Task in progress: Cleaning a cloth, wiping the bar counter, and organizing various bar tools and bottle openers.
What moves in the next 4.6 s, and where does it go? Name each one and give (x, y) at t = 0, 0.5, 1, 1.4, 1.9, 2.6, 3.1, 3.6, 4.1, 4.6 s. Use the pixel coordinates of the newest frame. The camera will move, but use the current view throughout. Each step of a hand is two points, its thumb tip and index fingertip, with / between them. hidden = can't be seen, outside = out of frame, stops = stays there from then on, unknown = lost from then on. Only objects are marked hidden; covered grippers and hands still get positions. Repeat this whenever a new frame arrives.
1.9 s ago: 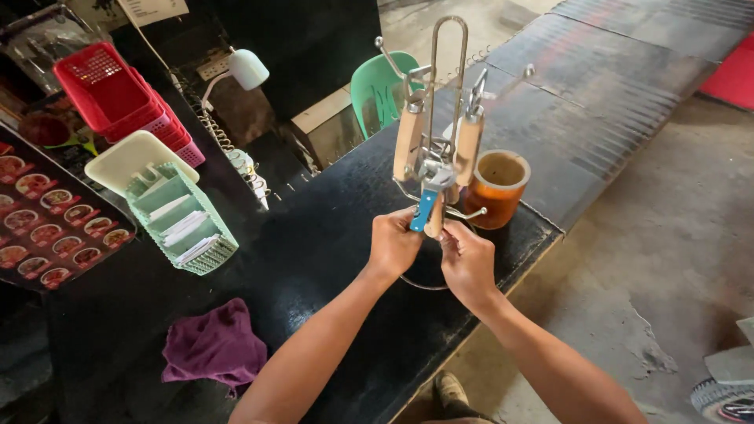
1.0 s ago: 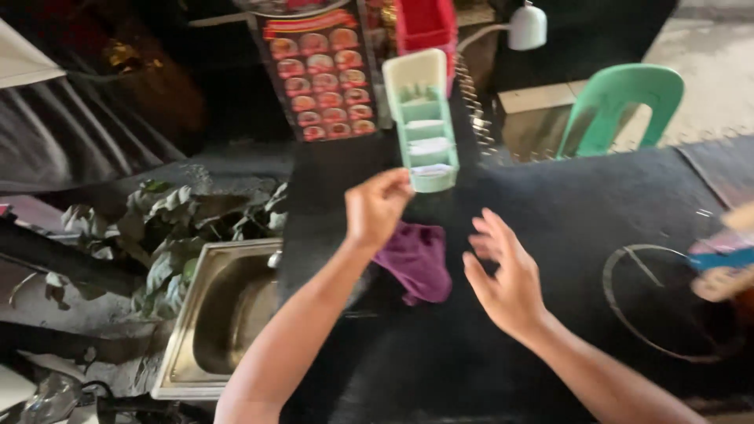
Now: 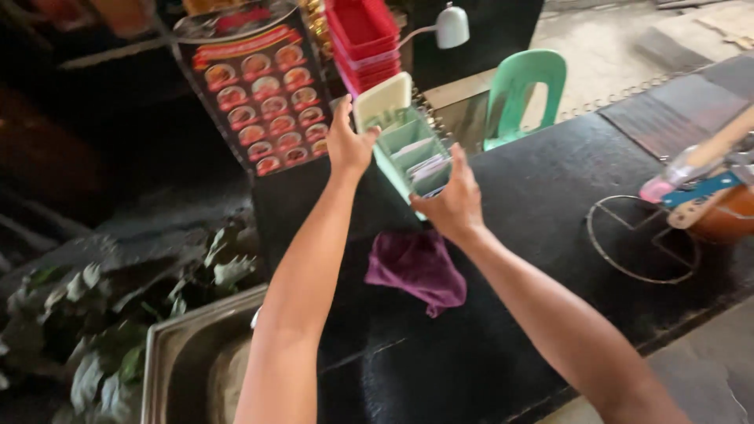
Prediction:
green divided caddy with cream lid: (408, 148) (458, 145) (562, 144) (574, 143) (562, 148) (580, 121) (600, 102) (632, 117) stops
left hand: (373, 126)/(349, 99) (420, 102)/(417, 93) (531, 107)/(515, 95) (556, 118)/(534, 107) (541, 109)/(524, 105) (545, 89)/(526, 89) (571, 96)/(546, 89) (568, 98)/(531, 86) (402, 141)/(372, 119) (337, 236)/(303, 195)
right hand: (412, 197)/(459, 144) (475, 200)/(530, 147) (568, 193)/(641, 160) (573, 188)/(641, 155) (612, 273)/(646, 235) outside outside outside (559, 215)/(564, 194) (378, 88)/(373, 42)

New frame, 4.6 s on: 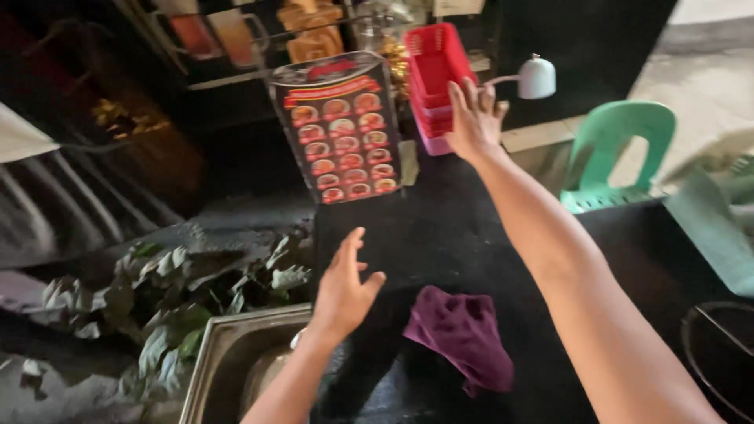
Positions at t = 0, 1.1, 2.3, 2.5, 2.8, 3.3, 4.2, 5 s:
purple cloth: (462, 336) (462, 336) (462, 347) (416, 326) (445, 218) (295, 287) (430, 225) (430, 228)
stack of red and pink baskets: (438, 85) (485, 176) (632, 217) stops
laminated food menu: (339, 132) (339, 132) (339, 132) (339, 132) (339, 132) (339, 132) (329, 123) (306, 147)
left hand: (380, 276)/(356, 228) (452, 170)/(479, 181) (462, 293)/(451, 266) (401, 314)/(408, 284) (305, 323)/(297, 288) (269, 281)/(264, 255) (286, 144)/(290, 147) (269, 147)/(283, 156)
right hand: (452, 131)/(455, 87) (558, 172)/(531, 181) (522, 375)/(529, 320) (433, 364)/(415, 318) (441, 247)/(434, 222) (308, 320)/(300, 290) (420, 257)/(430, 225) (417, 257)/(428, 226)

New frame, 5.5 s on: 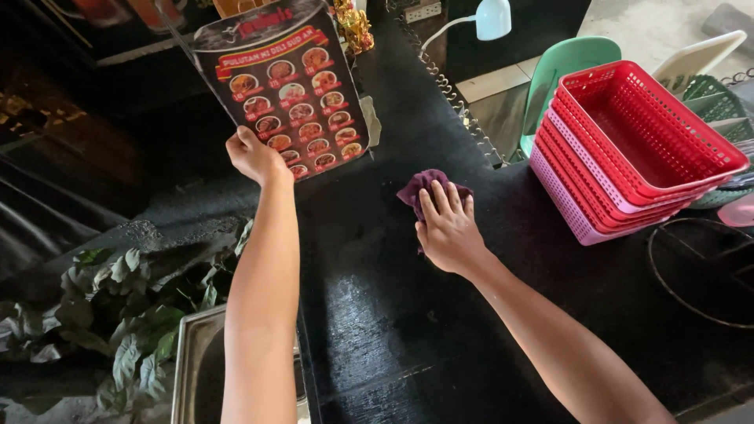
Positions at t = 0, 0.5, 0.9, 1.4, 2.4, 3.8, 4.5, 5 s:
purple cloth: (429, 191) (422, 187) (378, 176) (373, 230) (413, 96) (383, 264) (457, 326) (433, 191)
laminated food menu: (289, 97) (289, 99) (298, 101) (294, 109) (308, 120) stops
left hand: (237, 128)/(246, 130) (278, 151)/(266, 143) (278, 155)/(262, 147) (273, 162)/(256, 157) (212, 330)/(201, 314) (362, 292)/(365, 260) (439, 320)/(440, 282) (406, 200)/(407, 177)
right hand: (419, 225)/(424, 189) (412, 221)/(417, 187) (370, 211)/(367, 182) (395, 264)/(374, 236) (408, 114)/(407, 91) (369, 317)/(358, 275) (461, 350)/(444, 313) (420, 218)/(410, 188)

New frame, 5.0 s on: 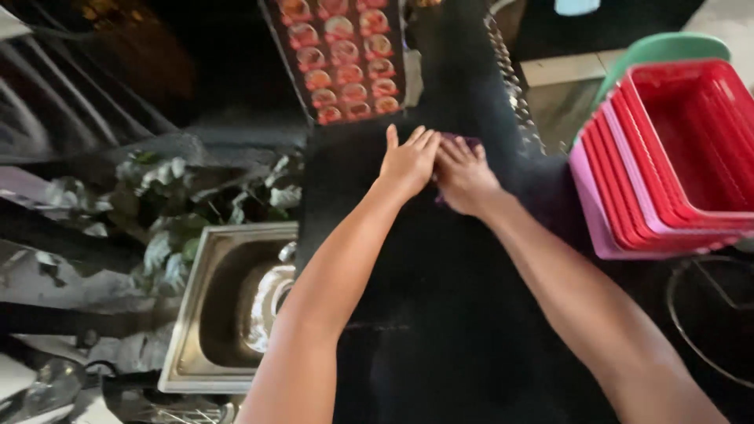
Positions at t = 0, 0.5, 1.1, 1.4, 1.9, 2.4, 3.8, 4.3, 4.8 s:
purple cloth: (455, 151) (307, 157) (521, 329) (656, 356) (750, 395) outside (486, 335) (474, 330) (481, 321)
metal wire utensil rack: (716, 316) (716, 316) (716, 316) (716, 316) outside outside (406, 222) (391, 232) (391, 232)
wooden-handled bottle opener: hidden hidden outside outside outside outside (363, 192) (344, 247) (207, 205)
blue-handled can opener: outside outside outside outside outside outside (393, 261) (392, 270) (392, 270)
wooden-handled bottle opener with printed logo: hidden hidden outside outside (747, 240) (743, 264) (413, 267) (406, 268) (406, 268)
left hand: (426, 155)/(433, 133) (291, 194)/(288, 159) (482, 330)/(514, 305) (624, 335)/(658, 309) outside outside (423, 271)/(423, 264) (307, 272)/(295, 233) (220, 262)/(213, 240)
right hand: (435, 175)/(432, 143) (305, 189)/(295, 164) (492, 361)/(495, 324) (625, 380)/(639, 339) outside outside (477, 325)/(490, 312) (471, 317)/(481, 302) (482, 308)/(493, 293)

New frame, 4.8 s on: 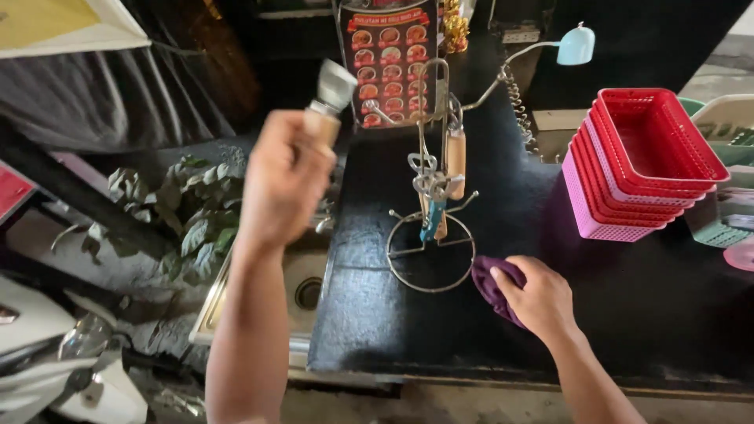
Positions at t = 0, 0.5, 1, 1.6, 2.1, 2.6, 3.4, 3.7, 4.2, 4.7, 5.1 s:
purple cloth: (496, 284) (470, 331) (485, 337) (534, 310) (568, 354) (608, 321) (590, 334) (588, 324) (584, 304) (586, 298) (586, 306)
wooden-handled bottle opener: (324, 112) (397, 240) (455, 340) (519, 315) (557, 320) (584, 311) (613, 291) (579, 287) (550, 284) stops
left hand: (328, 147)/(324, 136) (471, 340)/(463, 338) (454, 336)/(454, 360) (517, 304)/(514, 286) (548, 268)/(557, 283) (544, 239)/(560, 241) (595, 232)/(607, 248) (558, 226)/(569, 235) (511, 256)/(507, 246) (449, 215)/(429, 204) (447, 223)/(425, 215)
right hand: (498, 270)/(509, 262) (480, 288)/(473, 289) (514, 284)/(483, 307) (526, 315)/(524, 288) (563, 350)/(543, 324) (595, 300)/(587, 299) (592, 297)/(598, 280) (579, 329)/(604, 322) (582, 311)/(599, 301) (576, 301)/(591, 285) (577, 306)/(592, 291)

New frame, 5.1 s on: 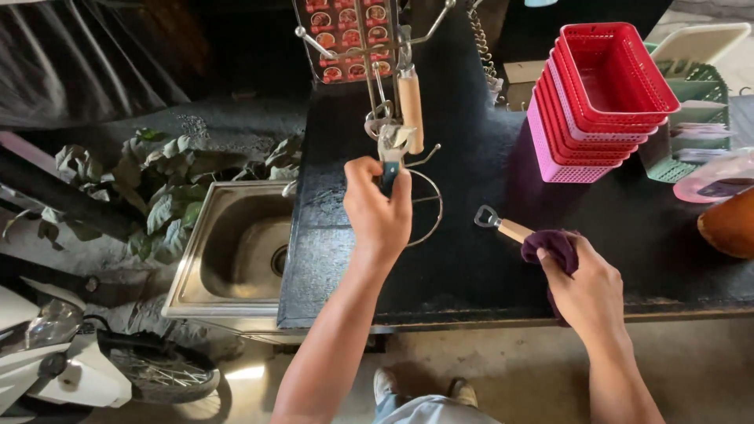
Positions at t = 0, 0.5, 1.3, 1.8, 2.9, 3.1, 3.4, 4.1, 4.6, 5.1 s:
purple cloth: (550, 251) (572, 253) (542, 202) (528, 238) (505, 280) (517, 276) (564, 263) (640, 247) (524, 259) (527, 252)
blue-handled can opener: (391, 163) (438, 182) (506, 225) (481, 209) (534, 299) (523, 235) (538, 217) (520, 223) (520, 223) hidden
wooden-handled bottle opener with printed logo: (396, 167) (396, 167) (396, 167) (396, 167) (396, 167) (396, 167) (396, 167) (396, 167) (378, 169) (474, 226)
left hand: (405, 170)/(382, 163) (444, 201)/(437, 189) (498, 243)/(493, 235) (469, 221)/(477, 218) (534, 215)/(515, 216) (534, 203)/(516, 208) (525, 180)/(511, 194) (493, 203)/(482, 204) (393, 184)/(369, 178) (462, 260)/(449, 232)
right hand: (541, 251)/(556, 236) (561, 238)/(578, 221) (582, 170)/(548, 173) (535, 219)/(527, 210) (489, 259)/(497, 236) (512, 269)/(515, 218) (551, 246)/(555, 243) (644, 238)/(665, 215) (522, 236)/(520, 227) (533, 233)/(540, 212)

